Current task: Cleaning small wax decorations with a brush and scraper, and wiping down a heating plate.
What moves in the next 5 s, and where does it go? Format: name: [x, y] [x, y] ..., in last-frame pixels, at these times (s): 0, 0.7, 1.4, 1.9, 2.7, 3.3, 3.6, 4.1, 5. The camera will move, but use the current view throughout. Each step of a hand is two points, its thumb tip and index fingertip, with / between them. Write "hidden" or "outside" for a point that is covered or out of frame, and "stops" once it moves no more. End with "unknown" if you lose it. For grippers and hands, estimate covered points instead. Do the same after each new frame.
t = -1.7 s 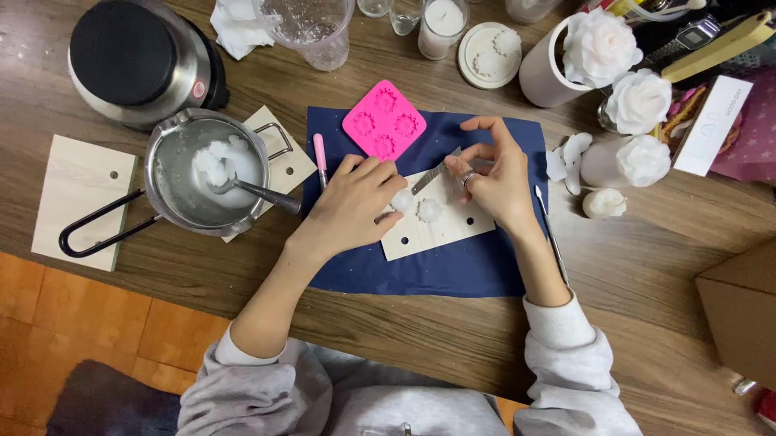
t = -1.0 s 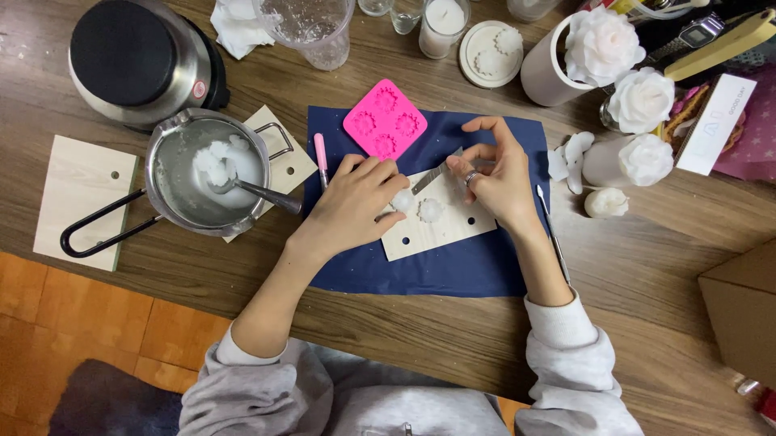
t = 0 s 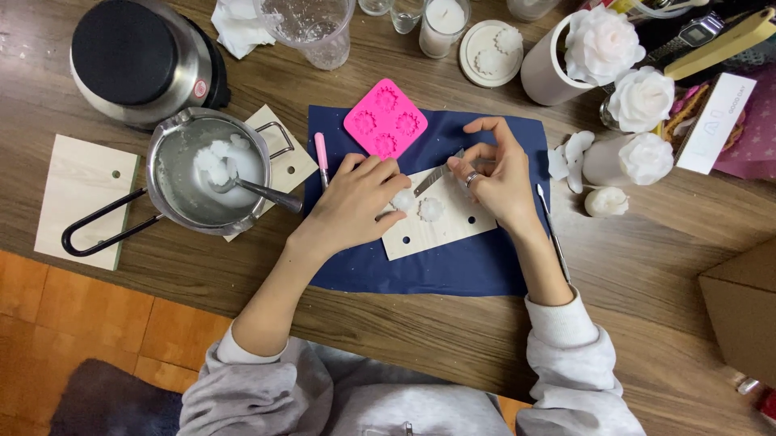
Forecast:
flat metal scraper: [434, 176] [435, 176] [458, 170] [456, 173] [478, 159] [470, 184] [487, 190] [493, 199] [493, 199]
small white wax flower: [430, 210] [430, 210] [430, 210] [431, 211] [437, 209] [427, 183] stops
left hand: [403, 213]/[404, 189] [402, 215]/[404, 189] [414, 223]/[419, 183] [427, 221]/[426, 201] [429, 219]/[438, 198] [426, 191]/[433, 165] [427, 191]/[433, 165] [432, 197]/[432, 181] [426, 188]/[434, 168]
right hand: [450, 161]/[466, 134] [445, 168]/[459, 141] [477, 156]/[488, 124] [470, 160]/[482, 130] [489, 144]/[510, 107] [474, 175]/[487, 158] [487, 181]/[507, 117] [447, 181]/[439, 176] [467, 198]/[457, 193]

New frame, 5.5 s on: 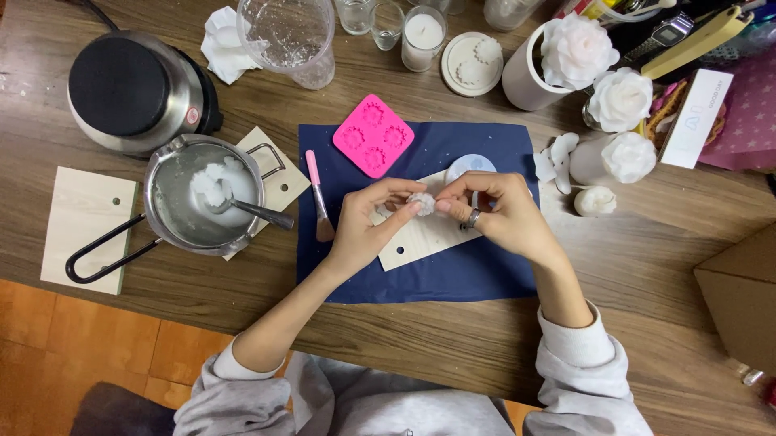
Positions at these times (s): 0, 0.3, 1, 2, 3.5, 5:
right hand: [437, 206]/[436, 203] [442, 205]/[447, 205] [439, 197]/[437, 198] [489, 211]/[493, 201] [486, 215]/[500, 216] [464, 197]/[477, 193]

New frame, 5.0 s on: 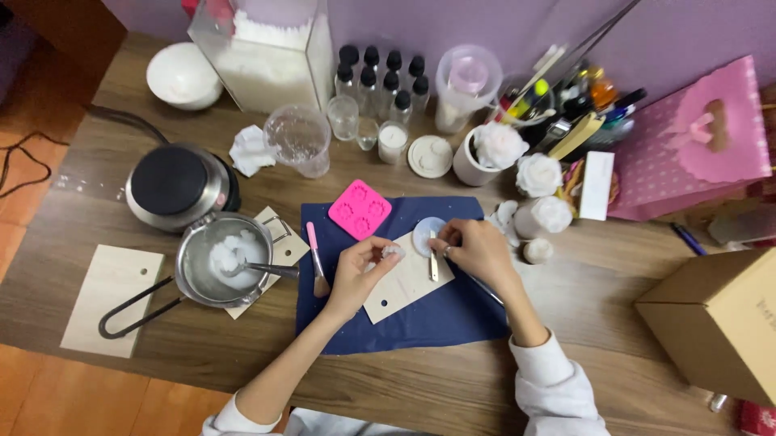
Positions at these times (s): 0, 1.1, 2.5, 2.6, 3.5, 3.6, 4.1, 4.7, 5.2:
small white wax flower: [393, 252] [392, 250] [396, 258] [397, 257] stops

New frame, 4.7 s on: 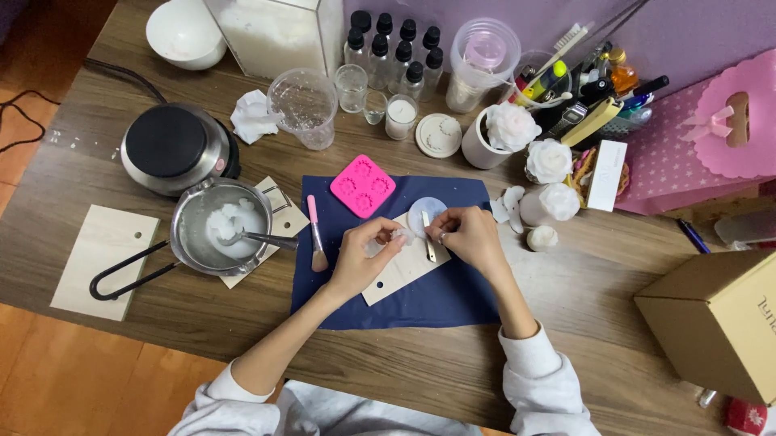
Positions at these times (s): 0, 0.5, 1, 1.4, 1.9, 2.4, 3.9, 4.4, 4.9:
flat metal scraper: [428, 236] [426, 236] [441, 227] [418, 242] [417, 242] [416, 239] [392, 244] [409, 252] [413, 252]
small white wax flower: [401, 236] [403, 232] [387, 227] [390, 236] [389, 243] [387, 237] [385, 233] [394, 232] [398, 236]
left hand: [406, 238]/[405, 234] [406, 237]/[407, 234] [389, 229]/[390, 223] [394, 241]/[396, 237] [394, 247]/[393, 242] [390, 241]/[385, 232] [390, 239]/[387, 228] [399, 238]/[396, 225] [404, 239]/[403, 228]
right hand: [429, 234]/[433, 231] [431, 235]/[430, 232] [433, 221]/[438, 216] [431, 237]/[423, 241] [428, 230]/[421, 237] [427, 231]/[420, 234] [415, 247]/[418, 242] [435, 256]/[439, 248] [437, 272]/[435, 263]

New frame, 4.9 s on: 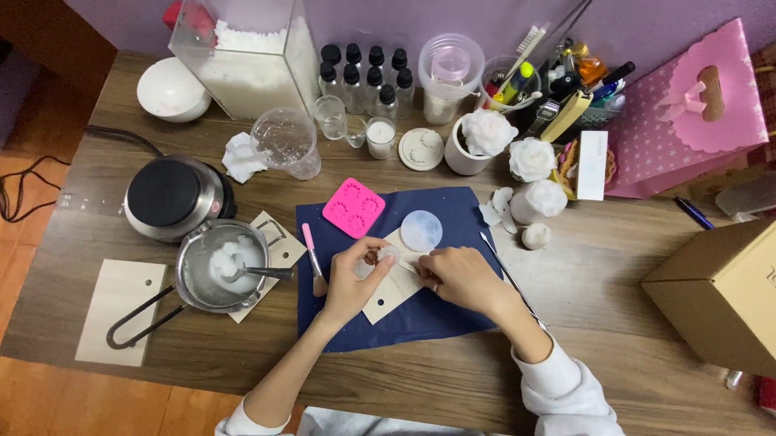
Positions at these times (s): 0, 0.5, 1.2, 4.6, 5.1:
small white wax flower: [387, 256] [393, 264] [383, 264] [392, 273] [392, 273]
right hand: [433, 285]/[430, 276] [430, 274]/[431, 276] outside unknown

